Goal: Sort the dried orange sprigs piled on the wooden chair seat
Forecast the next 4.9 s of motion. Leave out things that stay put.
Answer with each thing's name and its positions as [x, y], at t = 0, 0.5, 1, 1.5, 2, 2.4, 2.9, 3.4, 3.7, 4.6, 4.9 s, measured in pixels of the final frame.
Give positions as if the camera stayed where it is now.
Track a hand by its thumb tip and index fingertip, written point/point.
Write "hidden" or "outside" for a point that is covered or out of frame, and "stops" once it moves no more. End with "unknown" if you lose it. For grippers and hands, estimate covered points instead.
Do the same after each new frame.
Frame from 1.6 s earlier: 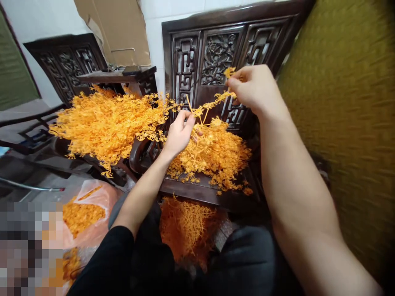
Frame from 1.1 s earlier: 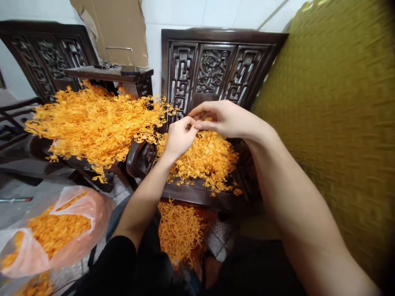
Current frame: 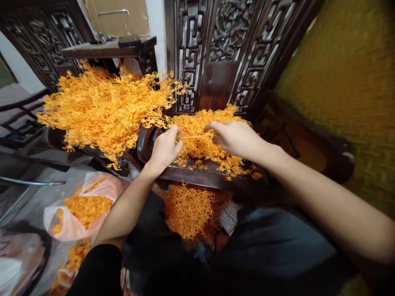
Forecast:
orange branching sprig: [196, 140] [197, 158] [191, 159] [192, 158] [199, 154] [205, 158] [211, 165] [210, 163] [211, 161] [228, 158] [234, 171]
left hand: [181, 140]/[182, 137] [201, 136]/[200, 149] [195, 130]/[192, 143] [199, 135]/[195, 146] [197, 148]/[195, 146] [206, 147]/[196, 122] [199, 136]/[202, 133] [185, 126]/[187, 130] [184, 125]/[186, 129] unknown
right hand: [216, 137]/[206, 133] [207, 129]/[202, 137] [208, 151]/[202, 142] [202, 144]/[203, 136] [195, 141]/[193, 128] [203, 135]/[195, 139] [196, 147]/[197, 152] [203, 161]/[197, 162] [206, 163]/[201, 164] [210, 152]/[207, 160] [210, 170]/[210, 176]

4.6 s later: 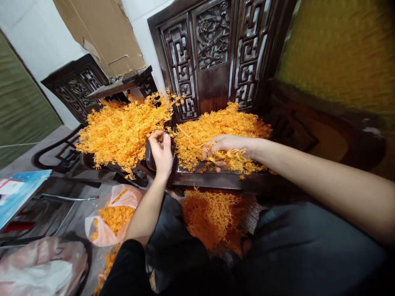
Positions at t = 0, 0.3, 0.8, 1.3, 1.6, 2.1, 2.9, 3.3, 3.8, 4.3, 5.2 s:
orange branching sprig: [222, 156] [231, 168] [229, 173] [218, 178] [198, 164] [208, 168] [226, 173] [208, 177] [217, 165] [224, 173] [222, 179]
right hand: [205, 153]/[204, 161] [207, 170]/[209, 175] [209, 183]/[212, 186] [207, 176]/[212, 178] [198, 157]/[200, 159] [193, 156]/[202, 162] [197, 171]/[206, 179] [200, 171]/[204, 170] [195, 154]/[205, 157] [199, 164]/[210, 177] [208, 181]/[197, 169]

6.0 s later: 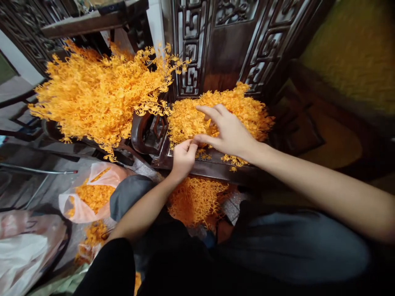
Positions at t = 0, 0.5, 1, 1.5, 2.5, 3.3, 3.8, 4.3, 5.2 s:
orange branching sprig: [204, 151] [205, 142] [198, 125] [199, 120] [202, 128] [202, 130] [202, 124] [205, 119] [199, 123]
left hand: [199, 137]/[196, 151] [204, 135]/[205, 146] [194, 115]/[199, 127] [192, 110]/[198, 122] [198, 116]/[201, 129] [201, 124]/[199, 131] [196, 121]/[197, 124] [201, 122]/[199, 126] [199, 115]/[198, 125]
right hand: [196, 137]/[196, 111] [248, 67]/[244, 81] [242, 76]/[228, 89] [243, 96]/[243, 87] unknown

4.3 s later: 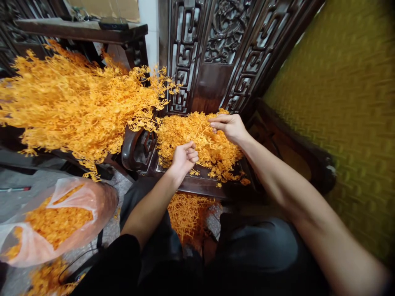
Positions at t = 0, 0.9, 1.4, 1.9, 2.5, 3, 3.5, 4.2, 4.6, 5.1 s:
orange branching sprig: [197, 140] [193, 143] [199, 146] [185, 143] [191, 140] [193, 154] [188, 146] [189, 154] [198, 156] [196, 162]
left hand: [194, 142]/[193, 146] [194, 136]/[192, 146] [201, 145]/[197, 153] [184, 137]/[183, 146] [190, 132]/[189, 137] [189, 137]/[186, 144] [187, 136]/[186, 142] [189, 142]/[183, 147] [200, 148]/[196, 153] [200, 151]/[194, 155]
right hand: [208, 125]/[208, 122] [192, 139]/[191, 133] [201, 142]/[203, 142] [222, 128]/[224, 126] [207, 134]/[211, 141] [208, 146]/[210, 148] [215, 120]/[219, 100] [246, 113]/[241, 111] [217, 116]/[215, 104] [236, 86]/[233, 93]

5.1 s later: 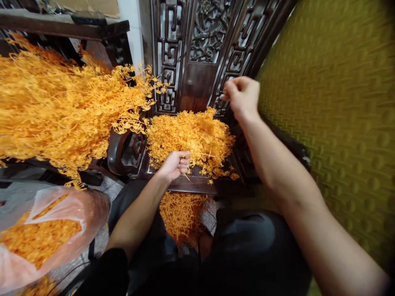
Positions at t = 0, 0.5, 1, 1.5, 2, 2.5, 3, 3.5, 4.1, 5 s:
orange branching sprig: [186, 163] [185, 153] [180, 146] [175, 145] [181, 141] [178, 148] [179, 141] [180, 141] [184, 140] [177, 151]
left hand: [189, 151]/[183, 156] [185, 147]/[180, 151] [179, 141]/[180, 151] [175, 139]/[175, 152] [176, 134]/[181, 143] [178, 138]/[176, 148] [179, 138]/[177, 147] [185, 137]/[185, 141] [184, 137]/[185, 142] [178, 133]/[177, 143]
right hand: [220, 86]/[218, 93] [198, 120]/[199, 124] [203, 122]/[199, 125] [211, 111]/[214, 121] [186, 138]/[195, 146] [183, 154]/[191, 160] [192, 144]/[193, 149] [192, 149]/[188, 126] [190, 138]/[196, 143] [200, 130]/[194, 130]

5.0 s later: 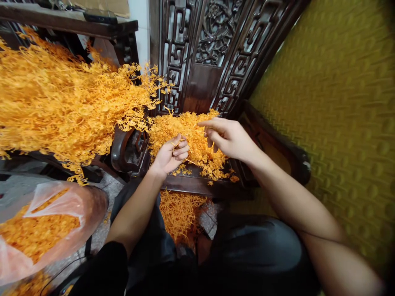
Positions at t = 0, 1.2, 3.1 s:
orange branching sprig: [181, 150] [194, 152] [182, 149]
left hand: [183, 132]/[182, 142] [199, 155]/[197, 161] [192, 147]/[186, 154]
right hand: [205, 130]/[199, 130] [205, 149]/[202, 143] [187, 142]/[190, 142]

